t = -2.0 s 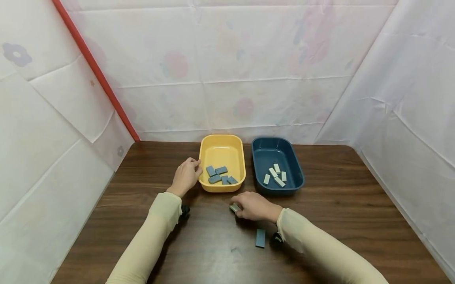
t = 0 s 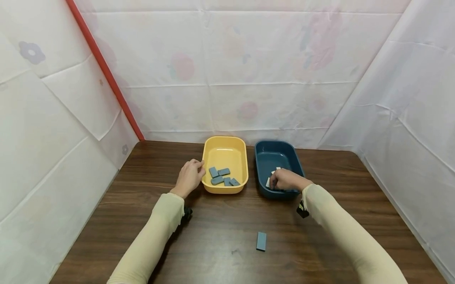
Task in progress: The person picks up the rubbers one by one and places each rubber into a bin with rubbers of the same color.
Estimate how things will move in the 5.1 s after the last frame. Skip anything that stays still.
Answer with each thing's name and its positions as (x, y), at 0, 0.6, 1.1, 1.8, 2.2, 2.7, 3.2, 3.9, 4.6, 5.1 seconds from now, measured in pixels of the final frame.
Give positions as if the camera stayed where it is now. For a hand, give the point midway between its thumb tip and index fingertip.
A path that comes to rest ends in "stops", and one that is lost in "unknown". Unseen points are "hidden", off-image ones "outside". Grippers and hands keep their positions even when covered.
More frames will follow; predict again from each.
left hand: (198, 165) (198, 165) (198, 165) (198, 165) (198, 165) (197, 165) (197, 165) (197, 165) (220, 175) (251, 212)
right hand: (268, 188) (265, 182) (268, 179) (279, 174) (286, 171) (296, 172) (300, 178) stops

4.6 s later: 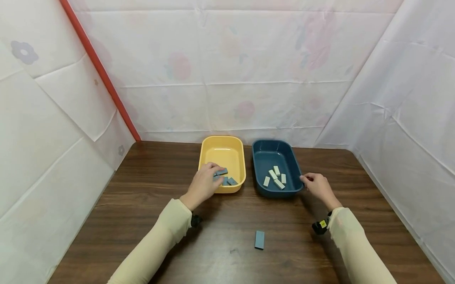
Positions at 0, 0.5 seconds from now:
left hand: (218, 174) (249, 211)

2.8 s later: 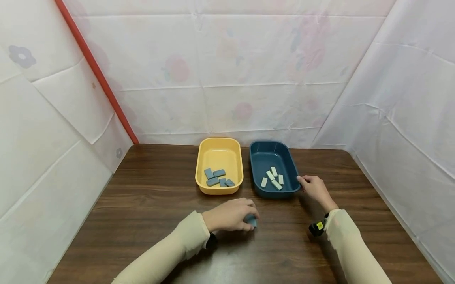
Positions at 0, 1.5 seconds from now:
blue-grey rubber: (251, 221) (230, 171)
left hand: (251, 225) (228, 172)

